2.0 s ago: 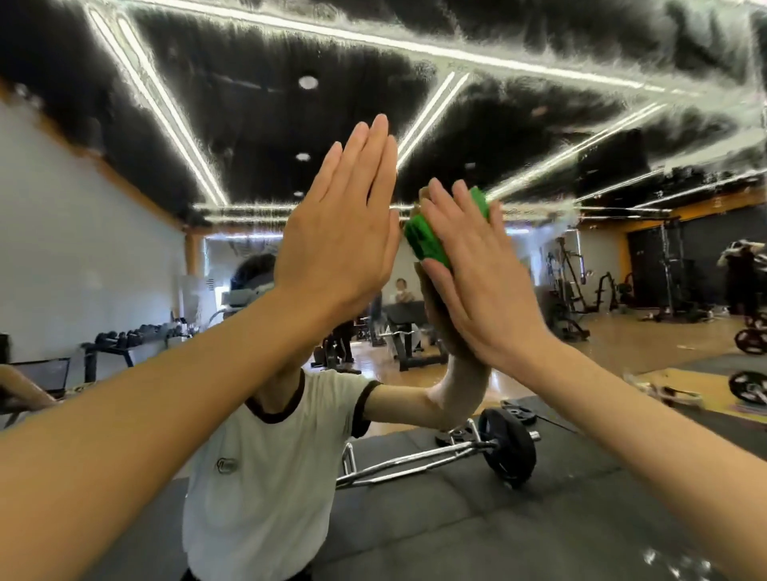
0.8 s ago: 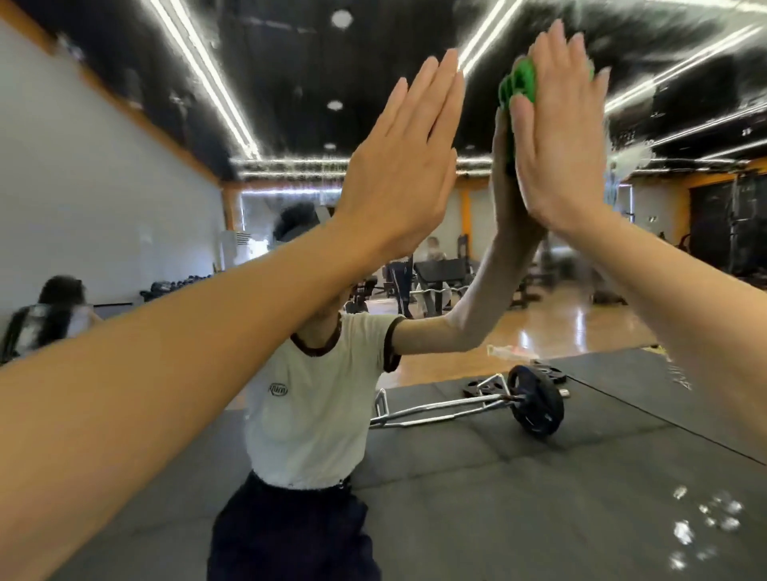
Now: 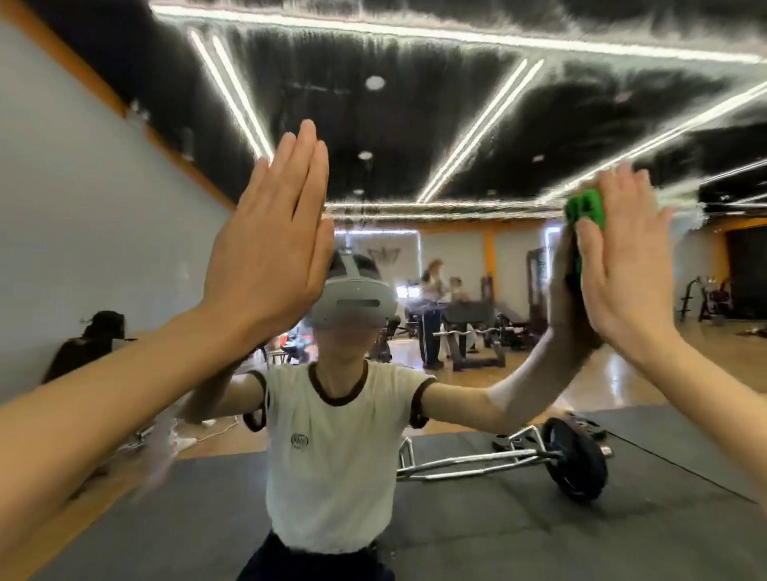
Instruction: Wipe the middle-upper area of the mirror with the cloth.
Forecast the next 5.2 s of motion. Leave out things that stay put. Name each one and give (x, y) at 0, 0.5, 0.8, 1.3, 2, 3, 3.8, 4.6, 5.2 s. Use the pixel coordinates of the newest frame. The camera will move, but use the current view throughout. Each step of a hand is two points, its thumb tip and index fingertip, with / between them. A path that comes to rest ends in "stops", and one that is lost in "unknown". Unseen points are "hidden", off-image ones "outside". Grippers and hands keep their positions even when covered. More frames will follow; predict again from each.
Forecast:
green cloth: (597, 223) (557, 266) (434, 271) (405, 200) (537, 141) (502, 189) (215, 197) (384, 199) (381, 272)
left hand: (325, 208)/(314, 129) (329, 209)/(314, 132) (329, 207)/(316, 134) (207, 228)/(190, 152) (206, 231)/(189, 150) (200, 227)/(184, 151) (28, 260)/(23, 185) (23, 260)/(11, 180) (21, 262)/(13, 184)
right hand: (589, 221)/(611, 169) (551, 271)/(581, 221) (424, 300)/(422, 232) (396, 231)/(391, 171) (532, 134)/(568, 94) (485, 194)/(507, 149) (200, 234)/(198, 166) (354, 207)/(396, 152) (349, 283)/(395, 228)

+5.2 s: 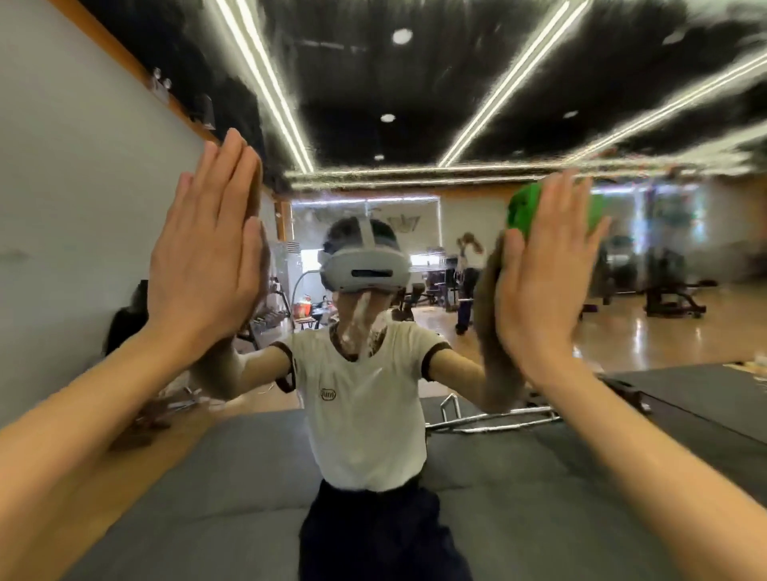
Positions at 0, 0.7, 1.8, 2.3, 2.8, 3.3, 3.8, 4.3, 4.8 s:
green cloth: (551, 216) (457, 265) (417, 214) (399, 147) (404, 115) (329, 391) (288, 386) (273, 377) (308, 405)
left hand: (252, 212)/(239, 142) (243, 225)/(225, 155) (197, 286)/(167, 218) (198, 287)/(174, 221) (200, 287)/(175, 221) (195, 289)/(172, 222) (211, 348)/(180, 282) (213, 347)/(193, 284) (213, 347)/(190, 283)
right hand: (522, 226)/(564, 175) (447, 295)/(439, 234) (395, 249)/(396, 183) (379, 173)/(386, 110) (389, 126)/(396, 70) (313, 424)/(291, 362) (273, 422)/(247, 366) (261, 409)/(237, 346) (284, 444)/(273, 380)

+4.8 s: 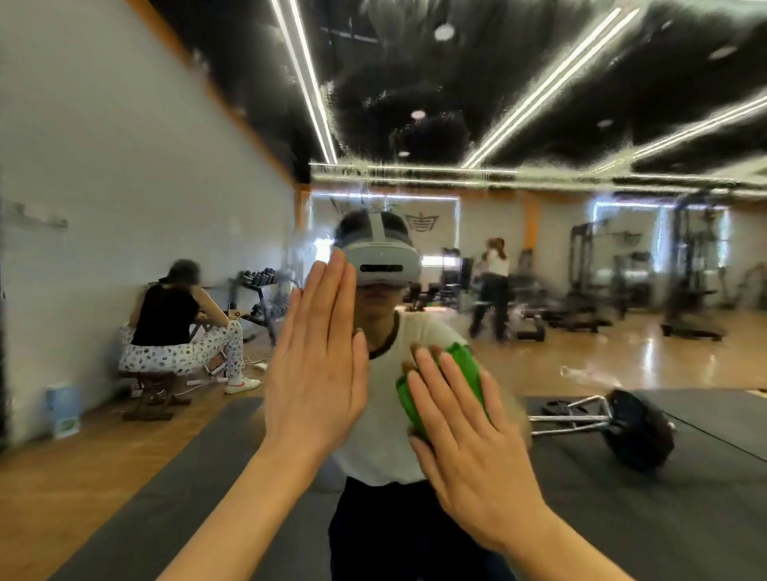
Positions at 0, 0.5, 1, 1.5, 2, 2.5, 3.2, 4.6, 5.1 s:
green cloth: (441, 388) (496, 399) (539, 387) (567, 373) (628, 501) (655, 558) outside (532, 290) (494, 309)
left hand: (354, 323)/(338, 258) (355, 320)/(337, 258) (355, 324)/(337, 259) (429, 338)/(407, 274) (672, 558)/(624, 440) (582, 557)/(604, 553) (592, 527)/(590, 510) (377, 256)/(360, 185) (378, 256)/(361, 186)
right hand: (411, 424)/(411, 360) (460, 429)/(473, 361) (505, 412)/(517, 348) (543, 395)/(543, 340) (632, 454)/(549, 418) outside/(582, 470) outside/(652, 544) (514, 318)/(499, 265) (479, 336)/(469, 285)

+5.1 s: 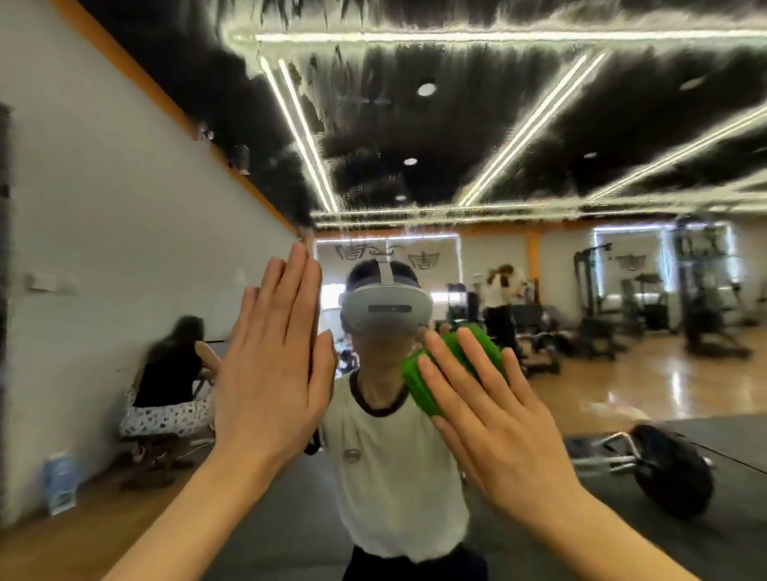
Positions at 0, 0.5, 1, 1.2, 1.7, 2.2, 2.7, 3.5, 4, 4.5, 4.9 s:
green cloth: (452, 369) (542, 217) (515, 203) (258, 166) (258, 147) (339, 224) (363, 321) (445, 391) (482, 399) (704, 356) (754, 316)
left hand: (326, 322)/(306, 253) (322, 322)/(303, 253) (314, 320)/(288, 255) (314, 319)/(295, 263) (311, 321)/(288, 256) (308, 320)/(288, 254) (310, 318)/(288, 254) (283, 377)/(278, 311) (290, 380)/(280, 311) (291, 379)/(278, 310) (518, 332)/(506, 262)
right hand: (438, 399)/(424, 344) (522, 228)/(542, 172) (497, 219)/(519, 157) (247, 200)/(232, 138) (256, 179)/(215, 107) (344, 262)/(321, 200) (365, 362)/(348, 298) (410, 417)/(436, 353) (444, 425)/(468, 362) (689, 357)/(748, 319) (736, 325)/outside

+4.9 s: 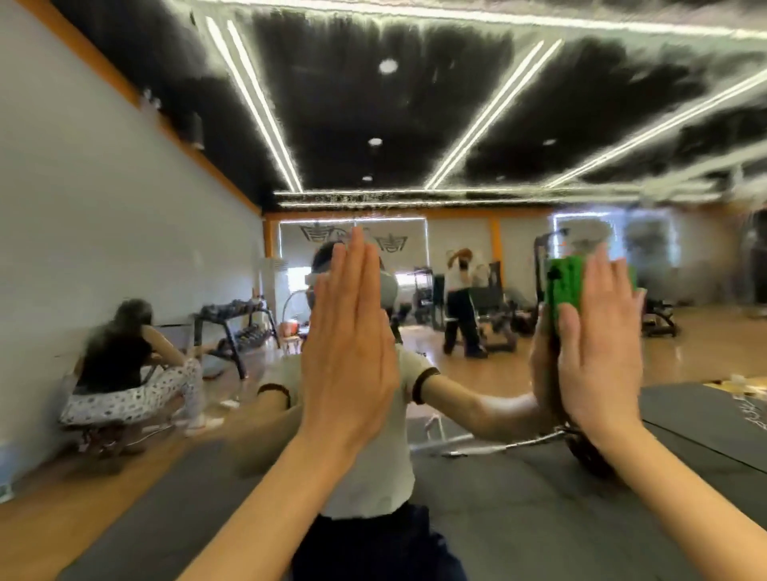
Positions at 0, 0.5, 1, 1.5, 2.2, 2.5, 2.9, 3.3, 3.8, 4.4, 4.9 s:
green cloth: (584, 291) (591, 236) (612, 185) (607, 119) (543, 180) (559, 231) (583, 315) (609, 163) (623, 183) (632, 290) (660, 236)
left hand: (373, 307)/(357, 239) (386, 308)/(367, 247) (388, 310)/(373, 247) (449, 299)/(447, 230) (470, 286)/(456, 226) (472, 285)/(457, 225) (475, 283)/(458, 224) (537, 253)/(541, 187) (546, 253)/(547, 192) stops
right hand: (568, 299)/(601, 250) (574, 249)/(600, 203) (590, 196)/(618, 149) (597, 123)/(600, 82) (527, 214)/(518, 159) (548, 265)/(523, 222) (561, 340)/(548, 290) (597, 191)/(603, 139) (606, 210)/(619, 160) (616, 310)/(625, 257) (646, 256)/(651, 208)

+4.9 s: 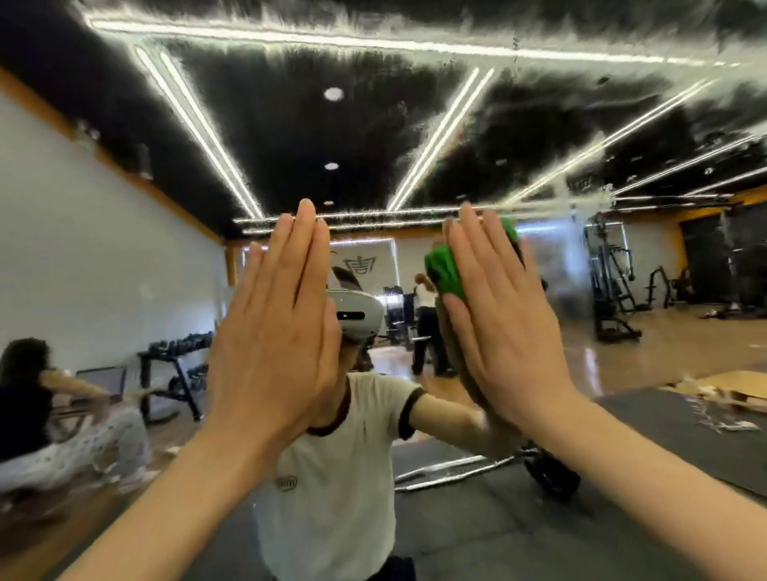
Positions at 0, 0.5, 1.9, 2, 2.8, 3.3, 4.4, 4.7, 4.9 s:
green cloth: (469, 259) (447, 95) (460, 194) (507, 193) (599, 193) (593, 271) (548, 329) (516, 238) (508, 296)
left hand: (322, 291)/(309, 211) (396, 260)/(375, 187) (405, 259)/(377, 187) (407, 259)/(378, 186) (451, 286)/(432, 214) (455, 288)/(436, 214) (442, 290)/(432, 214) stops
right hand: (452, 285)/(458, 224) (435, 122)/(430, 62) (449, 222)/(440, 161) (493, 228)/(485, 167) (590, 219)/(585, 173) (589, 297)/(583, 253) (541, 356)/(518, 308) (510, 278)/(501, 224) (496, 323)/(483, 267)

